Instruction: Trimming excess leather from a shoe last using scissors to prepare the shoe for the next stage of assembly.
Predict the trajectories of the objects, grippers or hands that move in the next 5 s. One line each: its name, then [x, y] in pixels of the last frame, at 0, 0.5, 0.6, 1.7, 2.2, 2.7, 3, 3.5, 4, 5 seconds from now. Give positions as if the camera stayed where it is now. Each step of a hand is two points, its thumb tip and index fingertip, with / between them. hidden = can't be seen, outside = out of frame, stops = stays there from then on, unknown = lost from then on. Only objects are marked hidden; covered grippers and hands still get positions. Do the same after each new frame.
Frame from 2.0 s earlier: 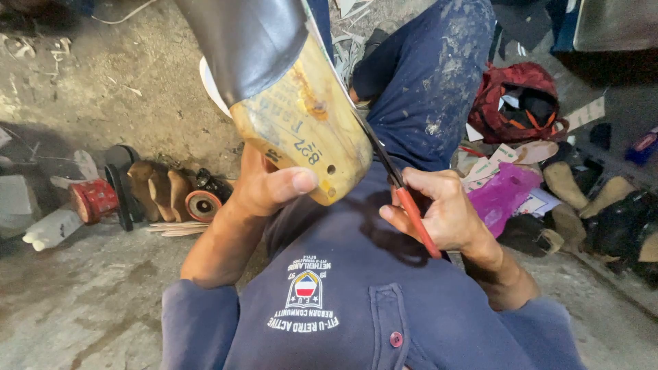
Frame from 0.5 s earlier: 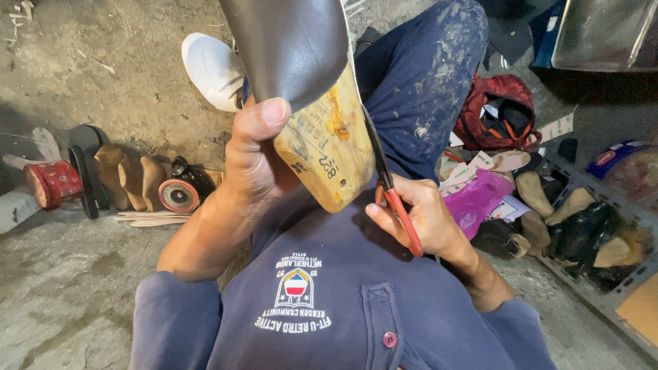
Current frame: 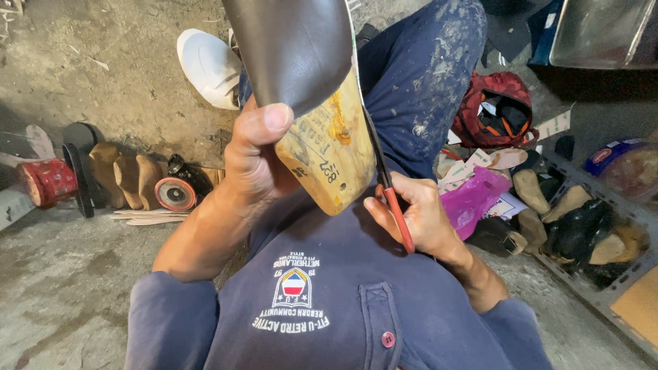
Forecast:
red-handled scissors: [387, 185] [389, 184] [391, 182] [397, 172] [398, 159] [401, 151] [418, 134] [409, 137] [430, 124] [440, 116]
wooden shoe last marked 827 with dark leather and white insole: [314, 101] [319, 107] [319, 108] [336, 115] [342, 117] [345, 115] [339, 113] [353, 110] stops
left hand: [293, 114]/[309, 53] [301, 134]/[324, 74] [300, 135]/[324, 74] [322, 151]/[347, 96] [331, 157]/[360, 101] [331, 160]/[355, 110] [323, 156]/[352, 106] [347, 169]/[374, 111] [347, 174]/[374, 118] [335, 181]/[355, 105]
right hand: [368, 199]/[381, 207] [370, 191]/[389, 208] [370, 193]/[392, 207] [364, 184]/[385, 194] [364, 182]/[383, 177] [369, 167]/[386, 174] [387, 150]/[394, 156] [379, 156]/[396, 162] [399, 147]/[401, 148] [413, 150]/[406, 124]

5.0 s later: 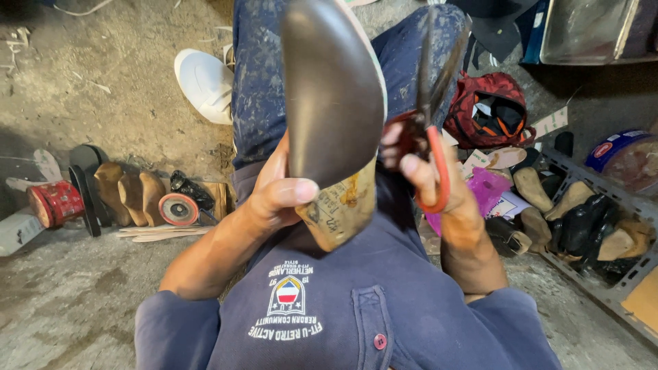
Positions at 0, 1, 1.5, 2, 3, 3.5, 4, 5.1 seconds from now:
red-handled scissors: [427, 123] [396, 130] [386, 135] [369, 203] [365, 204] [364, 208] [389, 182] [397, 173]
wooden shoe last marked 827 with dark leather and white insole: [334, 123] [305, 84] [294, 83] [273, 70] [299, 74] [296, 82] [291, 87] [297, 180]
left hand: [319, 194]/[335, 120] [236, 57]/[304, 41] [223, 49]/[270, 19] [211, 35]/outside [237, 90]/[259, 63] [233, 45]/[264, 9] [224, 44]/[257, 5] [274, 121]/[283, 84]
right hand: [401, 157]/[394, 133] [371, 151]/[373, 147] [366, 156]/[369, 147] [369, 227]/[376, 227] [365, 235]/[356, 236] [358, 234]/[360, 244] [375, 206]/[377, 225] [374, 182]/[394, 184]

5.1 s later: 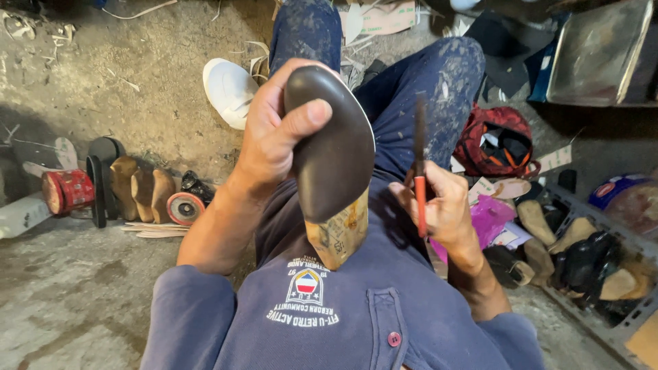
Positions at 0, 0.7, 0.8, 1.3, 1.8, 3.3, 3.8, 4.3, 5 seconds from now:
red-handled scissors: [419, 173] [421, 167] [408, 174] [410, 176] [435, 161] [435, 161] [435, 161] [435, 161] [414, 179]
wooden shoe last marked 827 with dark leather and white insole: [333, 164] [362, 93] [348, 92] [332, 86] [336, 90] hidden hidden hidden hidden
wooden shoe last with dark leather and Duratex board: hidden hidden hidden hidden hidden outside outside outside [303, 107]
left hand: [324, 106]/[330, 79] [328, 92]/[355, 31] [291, 74]/[368, 70] [273, 53]/[333, 37] [294, 60]/[348, 40] [326, 89]/[301, 37] [324, 82]/[300, 31] [334, 83]/[314, 31] [308, 58]/[305, 46]
right hand: [392, 186]/[411, 189] [369, 199]/[398, 141] [380, 203]/[391, 150] [414, 200]/[425, 178] [399, 161]/[384, 138] outside unknown

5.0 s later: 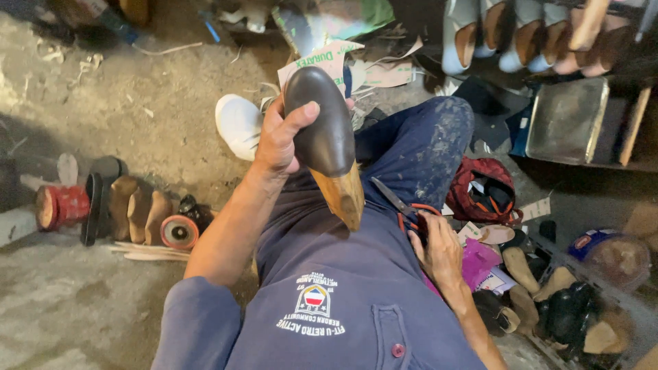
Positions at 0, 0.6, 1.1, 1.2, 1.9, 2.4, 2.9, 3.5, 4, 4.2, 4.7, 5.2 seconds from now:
red-handled scissors: [409, 212] [382, 207] [369, 203] [370, 204] [385, 199] [400, 183] [409, 192] [393, 210] [412, 214] [417, 213] [436, 216] [461, 227]
wooden shoe last with dark leather and Duratex board: [324, 139] [336, 186] [333, 186] [333, 186] [345, 188] [359, 192] [353, 192] [349, 214] [362, 216] [368, 216] [377, 219] [395, 223]
left hand: [333, 100]/[329, 91] [333, 147]/[333, 134] [326, 151]/[334, 127] [326, 152]/[334, 129] [351, 157]/[343, 146] [373, 162]/[364, 153] [360, 160]/[358, 142] [351, 214]/[368, 174] [370, 225]/[393, 182] [377, 225]/[403, 184] [393, 227]/[419, 191] [415, 237]/[441, 200]
right hand: [412, 230]/[421, 210] [363, 228]/[369, 219] [354, 215]/[367, 216] [354, 215]/[366, 218] [369, 210]/[381, 216] [376, 194]/[390, 197] [384, 204]/[394, 190] [375, 222]/[400, 223] [397, 225]/[421, 225] [401, 227]/[424, 221] [418, 229]/[452, 222] [447, 249]/[466, 223]

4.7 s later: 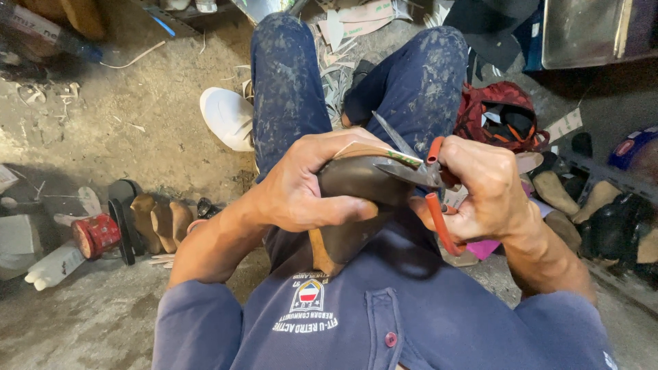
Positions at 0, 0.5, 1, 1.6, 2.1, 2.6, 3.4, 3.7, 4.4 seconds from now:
red-handled scissors: [430, 179] [460, 184] [487, 183] [505, 183] [473, 133] [451, 116] [388, 173] [389, 178] [391, 185]
wooden shoe last with dark leather and Duratex board: [355, 203] [375, 204] [386, 208] [387, 215] [402, 204] [332, 79] [228, 113] [230, 115] [228, 101]
left hand: [374, 209]/[396, 161] [400, 215]/[423, 165] [411, 218]/[436, 165] [419, 222]/[450, 166] [436, 184]/[438, 117] [382, 150]/[384, 136] [321, 146]/[303, 105] [322, 150]/[302, 107] [320, 153]/[304, 108]
right hand: [415, 195]/[450, 181] [450, 211]/[468, 177] [502, 204]/[502, 171] [503, 207]/[524, 176] [476, 200]/[444, 138] [406, 172]/[398, 151] [366, 201]/[363, 186] [368, 201]/[370, 200] [373, 203]/[383, 210]

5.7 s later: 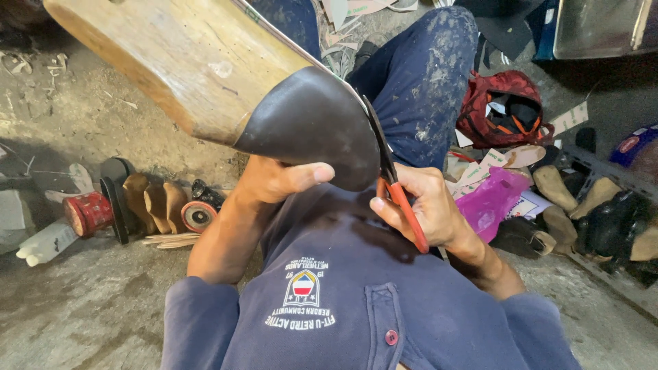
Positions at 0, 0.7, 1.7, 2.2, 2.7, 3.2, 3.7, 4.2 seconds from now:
wooden shoe last with dark leather and Duratex board: [236, 82] [259, 92] [310, 109] [306, 109] [305, 111] [311, 111] [326, 115] [339, 121]
left hand: [330, 169]/[329, 154] [341, 184]/[341, 171] [275, 148]/[311, 102] [255, 110]/[283, 56] [259, 108]/[280, 50] [273, 116]/[290, 55] [298, 124]/[311, 59] [314, 136]/[337, 75]
right hand: [372, 196]/[385, 205] [373, 192]/[390, 200] [371, 199]/[387, 193] [375, 200]/[388, 197] [382, 202]/[397, 201] [389, 198]/[405, 207] [382, 196]/[402, 206] [383, 194]/[401, 202]

